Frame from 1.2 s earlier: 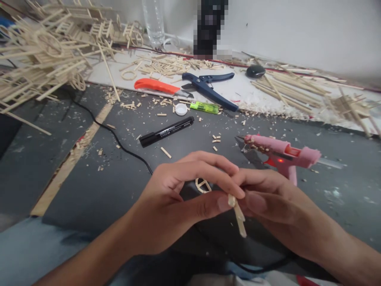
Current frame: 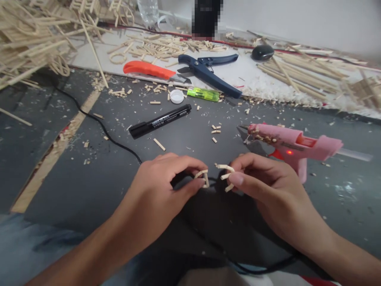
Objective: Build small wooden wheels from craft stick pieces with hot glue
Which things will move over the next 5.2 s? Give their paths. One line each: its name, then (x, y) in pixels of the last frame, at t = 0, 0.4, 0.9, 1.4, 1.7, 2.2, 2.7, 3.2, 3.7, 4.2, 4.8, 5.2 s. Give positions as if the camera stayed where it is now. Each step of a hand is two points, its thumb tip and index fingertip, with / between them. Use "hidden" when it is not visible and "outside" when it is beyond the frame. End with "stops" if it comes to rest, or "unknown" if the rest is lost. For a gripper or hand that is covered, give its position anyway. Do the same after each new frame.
wooden half wheel with short spoke: (227, 176) (227, 174) (224, 174) (222, 175) (221, 175) (220, 177) (221, 182) (220, 184) (219, 183) (219, 185) (218, 177) (217, 168)
wooden half wheel with crossbar: (203, 179) (204, 173) (207, 177) (206, 177) (206, 178) (206, 178) (207, 182) (208, 184) (207, 185) (206, 188) (202, 178) (200, 170)
left hand: (204, 179)/(207, 172) (210, 166)/(208, 161) (217, 173)/(212, 165) (214, 174)/(211, 166) (217, 175)/(214, 168) (216, 178)/(208, 169) (216, 187)/(213, 174) (213, 186)/(214, 176) (215, 187)/(214, 177) (213, 187)/(215, 180) (216, 181)/(216, 167) (214, 179)/(214, 163)
right hand: (225, 174)/(228, 179) (227, 173)/(230, 178) (223, 174)/(227, 178) (220, 178)/(226, 180) (216, 183)/(224, 179) (213, 178)/(224, 182) (215, 182)/(222, 180) (213, 182)/(222, 183) (211, 188)/(218, 167) (210, 190)/(217, 174) (213, 181)/(221, 170) (212, 186)/(220, 168)

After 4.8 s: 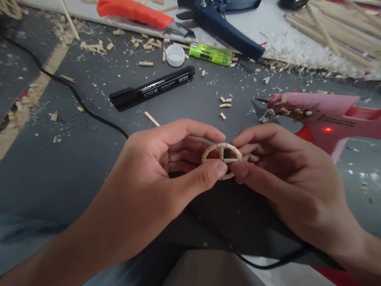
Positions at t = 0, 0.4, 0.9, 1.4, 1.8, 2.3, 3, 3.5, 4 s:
wooden half wheel with short spoke: (231, 160) (229, 148) (231, 150) (233, 160) (231, 166) (229, 170) (177, 84) outside hidden
wooden half wheel with crossbar: (213, 159) (209, 150) (211, 153) (215, 162) (219, 167) (217, 171) (159, 86) outside hidden
left hand: (227, 166)/(229, 146) (225, 163)/(226, 141) (228, 163)/(224, 146) (226, 177)/(227, 154) (228, 163)/(236, 157) (223, 165)/(231, 170) (160, 56)/(156, 53) outside outside
right hand: (223, 165)/(234, 151) (222, 172)/(233, 148) (213, 183)/(221, 175) (238, 154)/(234, 145) (225, 164)/(236, 157) (219, 162)/(229, 165) (244, 147)/(229, 138) (234, 159)/(217, 162) (222, 168)/(214, 170)

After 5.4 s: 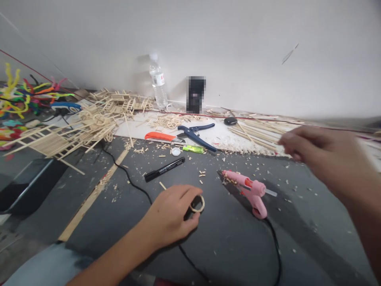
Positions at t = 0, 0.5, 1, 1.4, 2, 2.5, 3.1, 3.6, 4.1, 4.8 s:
long wooden stick: hidden (250, 138) (229, 160) (189, 202) (255, 140) hidden hidden hidden hidden hidden
left hand: (194, 206)/(201, 194) (201, 217)/(206, 196) (195, 223)/(208, 217) (181, 205)/(190, 193) (148, 166)/(153, 169) (165, 168)/(168, 168) (163, 161)/(164, 165) (147, 128)/(151, 129) (144, 126)/(146, 125) (147, 127)/(147, 123)

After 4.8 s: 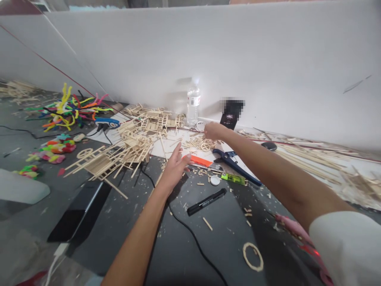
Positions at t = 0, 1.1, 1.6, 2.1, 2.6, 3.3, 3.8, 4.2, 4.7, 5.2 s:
wooden ring without spokes: (253, 257) (253, 257) (253, 257) (253, 257) (253, 257) (253, 257) (253, 257) (263, 274) stops
short wooden stick: hidden (165, 157) (212, 197) (212, 198) (244, 243) (261, 278) (264, 280) (256, 273) (258, 275) (262, 277)
black marker: (207, 202) (201, 205) (255, 260) outside (278, 267) (298, 285) outside (295, 284) (290, 280) (290, 281)
black marker cap: (194, 209) (193, 208) (221, 226) (214, 226) (215, 234) (215, 243) stops
left hand: (190, 153)/(186, 146) (182, 160)/(180, 156) (222, 200)/(218, 215) (227, 207)/(219, 226) (237, 239)/(235, 248) (243, 279)/(253, 279) (246, 285)/(255, 279) (240, 282)/(248, 281) (243, 283)/(249, 281) (243, 281)/outside

